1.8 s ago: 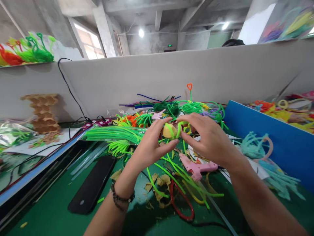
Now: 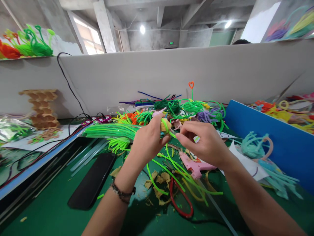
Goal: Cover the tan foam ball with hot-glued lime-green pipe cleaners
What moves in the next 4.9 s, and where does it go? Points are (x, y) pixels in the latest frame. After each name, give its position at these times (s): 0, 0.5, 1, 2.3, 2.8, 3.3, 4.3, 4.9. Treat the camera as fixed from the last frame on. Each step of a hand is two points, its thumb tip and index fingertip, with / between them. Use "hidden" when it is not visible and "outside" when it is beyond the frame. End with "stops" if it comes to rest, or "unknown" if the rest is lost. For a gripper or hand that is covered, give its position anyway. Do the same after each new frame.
tan foam ball: (165, 125) (166, 125) (166, 125) (165, 131) (175, 135) (179, 149) (163, 164) (166, 162)
lime-green pipe cleaner: (173, 135) (179, 126) (179, 128) (192, 139) (205, 150) (211, 173) (176, 183) (200, 159)
left hand: (166, 133)/(163, 117) (168, 130)/(165, 119) (165, 130)/(161, 122) (165, 136)/(166, 122) (175, 142)/(175, 126) (176, 154)/(179, 137) (160, 173)/(162, 152) (165, 167)/(167, 148)
right hand: (175, 136)/(184, 144) (178, 127)/(179, 136) (186, 119)/(185, 128) (284, 232)/(271, 229) unknown

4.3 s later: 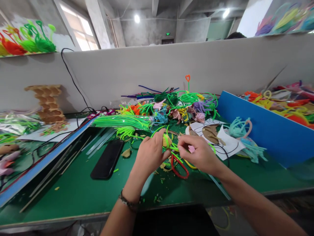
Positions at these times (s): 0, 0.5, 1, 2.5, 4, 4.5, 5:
tan foam ball: (166, 140) (168, 140) (170, 142) (168, 151) (171, 160) (169, 156) (174, 169)
lime-green pipe cleaner: (177, 150) (194, 135) (193, 138) (196, 171) (192, 138) (192, 158) (178, 150)
left hand: (164, 147)/(165, 131) (167, 144)/(169, 130) (174, 146)/(170, 133) (168, 159)/(172, 147) (174, 166)/(173, 153) (167, 162)/(168, 146) (174, 172)/(181, 158)
right hand: (180, 147)/(184, 154) (173, 143)/(173, 146) (177, 145)/(177, 150) unknown

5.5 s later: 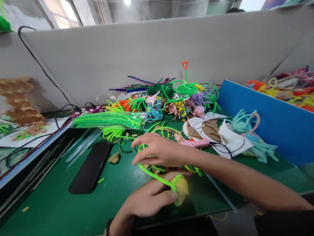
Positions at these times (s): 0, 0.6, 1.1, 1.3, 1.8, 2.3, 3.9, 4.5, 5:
tan foam ball: (180, 189) (135, 140) (143, 139) (143, 139) (144, 141) (144, 141) (155, 148) stops
lime-green pipe cleaner: (153, 175) (121, 116) (128, 122) (128, 122) (130, 122) (130, 123) (142, 125) (145, 127) (146, 128)
pink hot glue gun: (195, 143) (195, 143) (195, 143) (195, 143) (195, 143) (195, 143) (189, 141) (187, 140) (190, 139)
left hand: (177, 192)/(191, 177) (133, 139)/(149, 127) (143, 138)/(154, 134) (143, 137)/(153, 135) (144, 139)/(153, 137) (144, 139)/(154, 133) (155, 151)/(161, 140) (154, 154)/(160, 142) (154, 155)/(160, 140)
right hand: (140, 160)/(134, 161) (199, 149)/(187, 144) (186, 136)/(180, 135) (181, 138)/(179, 140) (191, 126)/(191, 129) (203, 117)/(198, 117) (182, 147)/(181, 146) (182, 147)/(186, 145) (183, 147)/(183, 146)

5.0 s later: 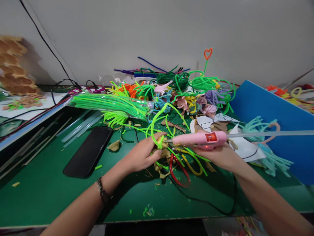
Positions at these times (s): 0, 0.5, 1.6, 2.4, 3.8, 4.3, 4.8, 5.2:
tan foam ball: (161, 144) (162, 145) (163, 149) (162, 149) (166, 155) (166, 156) (168, 158) (156, 138)
lime-green pipe cleaner: (154, 120) (155, 121) (174, 134) (183, 144) (207, 191) (207, 192) (209, 200) (145, 105)
pink hot glue gun: (201, 140) (202, 140) (207, 140) (211, 140) (220, 148) (218, 146) (215, 147) (212, 148)
left hand: (159, 151)/(166, 135) (160, 152)/(167, 137) (161, 155)/(170, 137) (159, 157)/(166, 142) (166, 156)/(161, 161) (166, 160)/(161, 163) (165, 159)/(163, 164) (154, 142)/(152, 133)
right hand: (193, 147)/(191, 146) (193, 148)/(190, 147) (197, 149)/(196, 151) (200, 150)/(199, 150) (204, 155)/(203, 152) (203, 154)/(199, 150) unknown

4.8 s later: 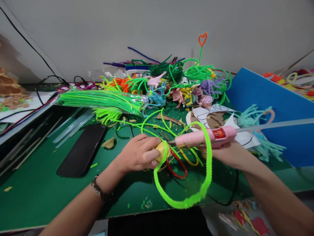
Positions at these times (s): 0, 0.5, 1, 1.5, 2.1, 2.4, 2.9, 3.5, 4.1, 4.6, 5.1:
tan foam ball: (162, 151) (149, 132) (152, 133) (155, 136) (160, 160) (146, 160) (133, 173) (142, 185) (152, 177) (151, 177) (154, 198)
lime-green pipe cleaner: (204, 190) (136, 99) (145, 95) (153, 98) (182, 130) (154, 162) (150, 182) (160, 192) (164, 180) (165, 180) (174, 193)
pink hot glue gun: (211, 138) (209, 138) (208, 117) (201, 119) (202, 122) stops
left hand: (160, 153)/(157, 158) (148, 136)/(145, 128) (150, 136)/(147, 128) (154, 142)/(152, 134) (160, 164)/(165, 153) (146, 164)/(148, 154) (133, 178)/(138, 164) (145, 193)/(147, 179) (150, 184)/(155, 172) (150, 186)/(155, 176) (153, 208)/(161, 198)

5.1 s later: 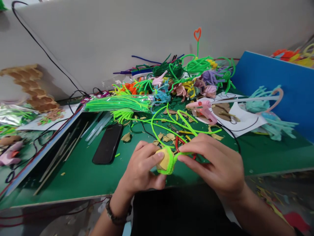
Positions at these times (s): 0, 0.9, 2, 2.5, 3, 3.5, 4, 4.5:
tan foam ball: (164, 160) (170, 175) (171, 158) (171, 153) (172, 152) (171, 154) (173, 157) (174, 161)
lime-green pipe cleaner: (178, 155) (184, 161) (181, 154) (180, 155) (179, 154) (183, 153) (183, 155) (186, 157)
left hand: (165, 167)/(169, 158) (166, 178)/(169, 180) (161, 168)/(171, 165) (173, 162)/(171, 139) (172, 161)/(177, 140) (172, 162)/(178, 141) (173, 164)/(182, 146) (173, 169)/(182, 148)
right hand: (177, 155)/(178, 155) (180, 161)/(184, 160) (186, 150)/(185, 155) (183, 155)/(184, 158) (183, 152)/(184, 155) (187, 151)/(187, 153) (185, 153)/(190, 162) (187, 157)/(188, 157)

